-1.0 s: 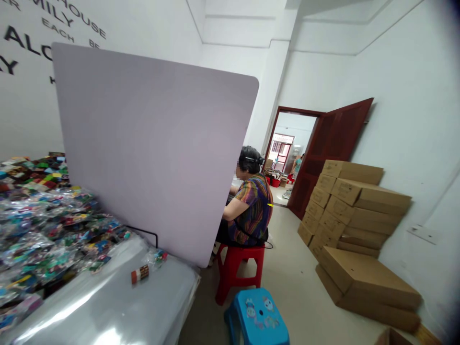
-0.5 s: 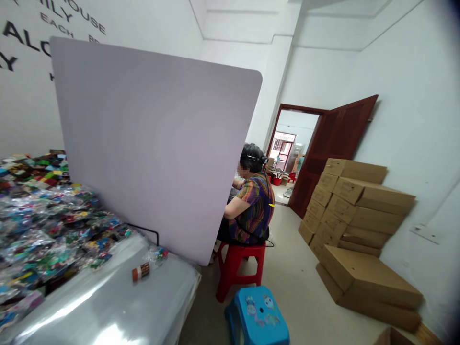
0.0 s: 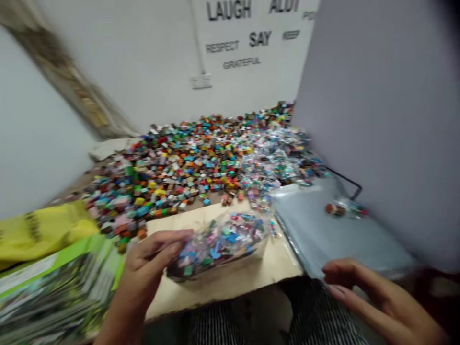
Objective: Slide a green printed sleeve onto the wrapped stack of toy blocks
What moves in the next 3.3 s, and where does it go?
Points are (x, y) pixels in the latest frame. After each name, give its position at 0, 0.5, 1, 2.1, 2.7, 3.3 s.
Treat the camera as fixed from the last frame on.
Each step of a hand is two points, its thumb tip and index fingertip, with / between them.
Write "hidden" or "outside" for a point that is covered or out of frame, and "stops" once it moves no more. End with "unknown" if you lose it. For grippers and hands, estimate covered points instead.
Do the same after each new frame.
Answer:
clear-wrapped stack of toy blocks: (218, 249) (217, 256) (216, 264) (215, 218) (213, 216) (211, 219)
left hand: (176, 246)/(180, 240) (181, 250)/(187, 239) (175, 246)/(182, 242) (182, 195)/(188, 200) stops
right hand: (326, 284)/(319, 270) (243, 224)/(235, 216) (253, 237)/(238, 209) (242, 191)/(238, 188) (249, 180)/(244, 172) (233, 184)/(222, 180)

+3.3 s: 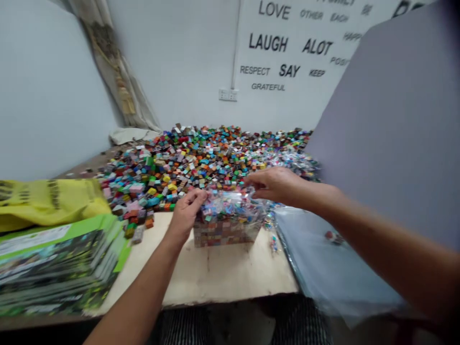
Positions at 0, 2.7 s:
right hand: (253, 193)/(242, 188) outside

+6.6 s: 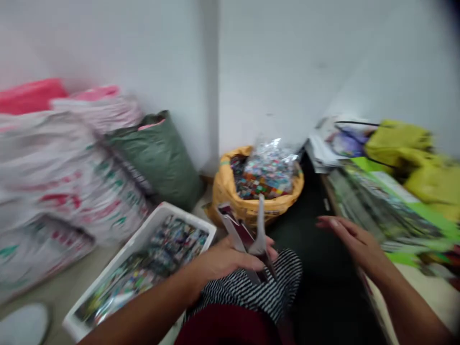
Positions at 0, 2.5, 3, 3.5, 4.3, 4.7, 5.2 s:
green printed card sleeve: (385, 201) (369, 175) outside hidden hidden hidden hidden
left hand: (260, 268)/(269, 245) (353, 150)/(347, 152) outside outside unknown
right hand: (330, 223)/(319, 221) (393, 204)/(393, 193) outside unknown

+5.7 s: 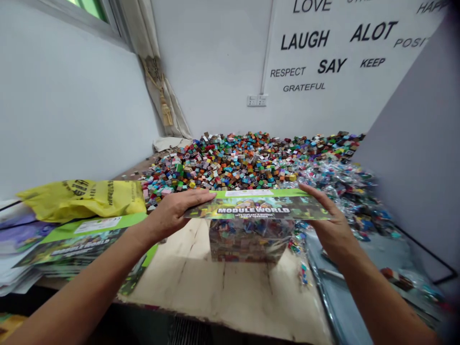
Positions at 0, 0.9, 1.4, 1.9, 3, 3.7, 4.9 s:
clear-wrapped stack of toy blocks: (249, 239) (249, 239) (249, 239) (249, 239) (238, 246) (244, 241) (251, 242)
green printed card sleeve: (255, 205) (257, 200) (254, 211) (248, 222) (262, 216) (264, 213) (250, 216)
left hand: (201, 210)/(214, 196) (206, 226)/(215, 191) (213, 225)/(214, 193) (210, 225)/(212, 210) (233, 224)/(245, 208) (237, 216)/(243, 217) (233, 220)/(235, 216)
right hand: (296, 211)/(300, 187) (323, 203)/(308, 188) (301, 219)/(296, 197) (279, 233)/(267, 201) (257, 251)/(245, 231) (294, 230)/(291, 222) (267, 224)/(256, 217)

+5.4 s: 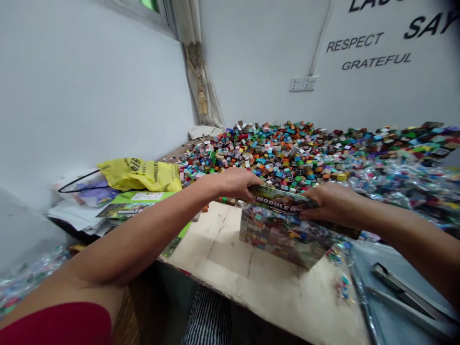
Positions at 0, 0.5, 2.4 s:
left hand: (254, 203)/(256, 199) (264, 201)/(265, 198) (243, 193)/(244, 191)
right hand: (303, 213)/(303, 213) (301, 212)/(304, 211) (283, 243)/(271, 219)

